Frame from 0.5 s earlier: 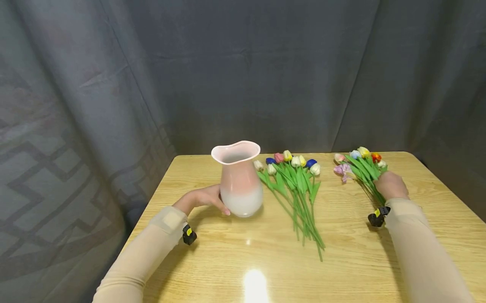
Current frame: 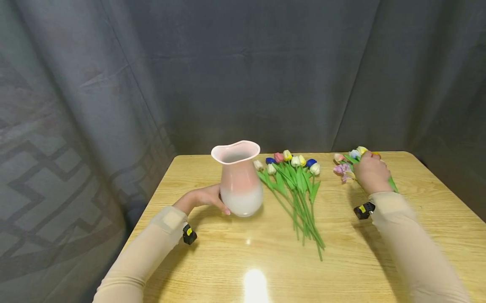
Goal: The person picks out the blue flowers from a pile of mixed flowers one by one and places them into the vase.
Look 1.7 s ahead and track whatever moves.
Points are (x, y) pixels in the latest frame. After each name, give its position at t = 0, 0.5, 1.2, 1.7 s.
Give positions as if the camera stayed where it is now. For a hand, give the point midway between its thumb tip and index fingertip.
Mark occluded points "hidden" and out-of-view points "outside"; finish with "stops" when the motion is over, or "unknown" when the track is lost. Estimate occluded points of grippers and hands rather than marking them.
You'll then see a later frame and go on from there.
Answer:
white tulip: (286, 193) (286, 193) (285, 193) (298, 157)
right hand: (368, 162) (301, 177) (290, 200) (304, 163)

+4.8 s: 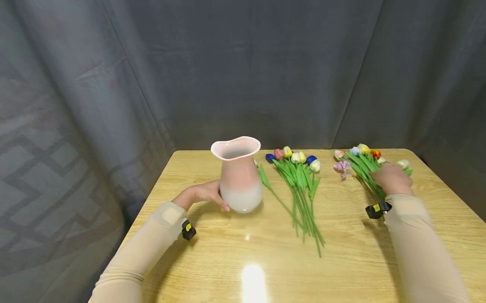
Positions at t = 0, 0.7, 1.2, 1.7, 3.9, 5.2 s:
white tulip: (406, 173) (397, 187) stops
pale pink tulip: (270, 188) (270, 188) (271, 189) (270, 189) hidden (340, 177)
right hand: (383, 174) (284, 183) (279, 197) (281, 197) unknown

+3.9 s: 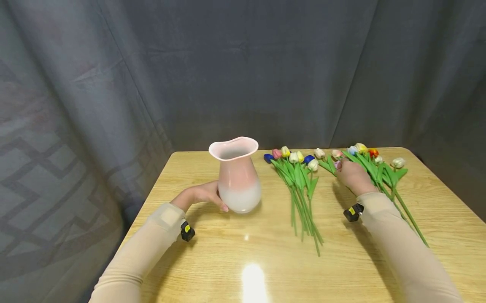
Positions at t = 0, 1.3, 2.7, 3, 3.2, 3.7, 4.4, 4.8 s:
yellow tulip: (295, 175) (296, 177) (347, 160) (349, 171) (348, 173) stops

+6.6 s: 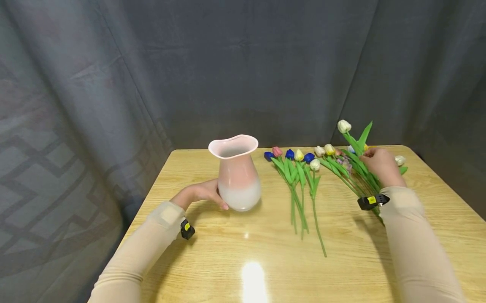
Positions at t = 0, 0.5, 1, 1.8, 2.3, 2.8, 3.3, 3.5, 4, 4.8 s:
white tulip: (359, 154) (356, 169) (353, 174) stops
white tulip: (314, 195) (314, 195) (314, 195) (314, 195) (314, 195) (312, 192) (323, 163) (343, 148) (376, 145) (371, 158)
right hand: (369, 158) (365, 175) (362, 181) (359, 175) (324, 184) (318, 195) (328, 167) (347, 150) (382, 143) (378, 158)

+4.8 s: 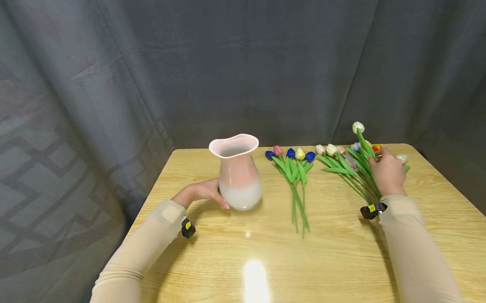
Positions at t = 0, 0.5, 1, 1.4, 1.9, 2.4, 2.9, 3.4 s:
white tulip: (373, 157) (365, 167) stops
right hand: (380, 157) (372, 168) (369, 170) (342, 154) (300, 178) (297, 174) (296, 174) unknown

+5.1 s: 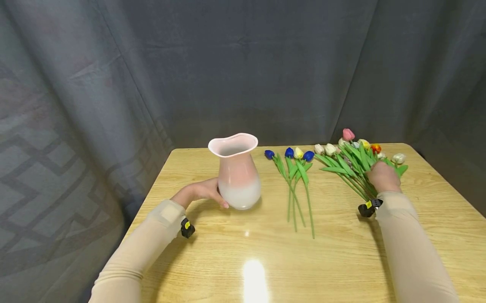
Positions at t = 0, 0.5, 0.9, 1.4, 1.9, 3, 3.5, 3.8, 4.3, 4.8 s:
pale yellow tulip: (306, 183) (306, 183) (306, 183) (305, 180) (307, 173) (367, 141) (364, 166) stops

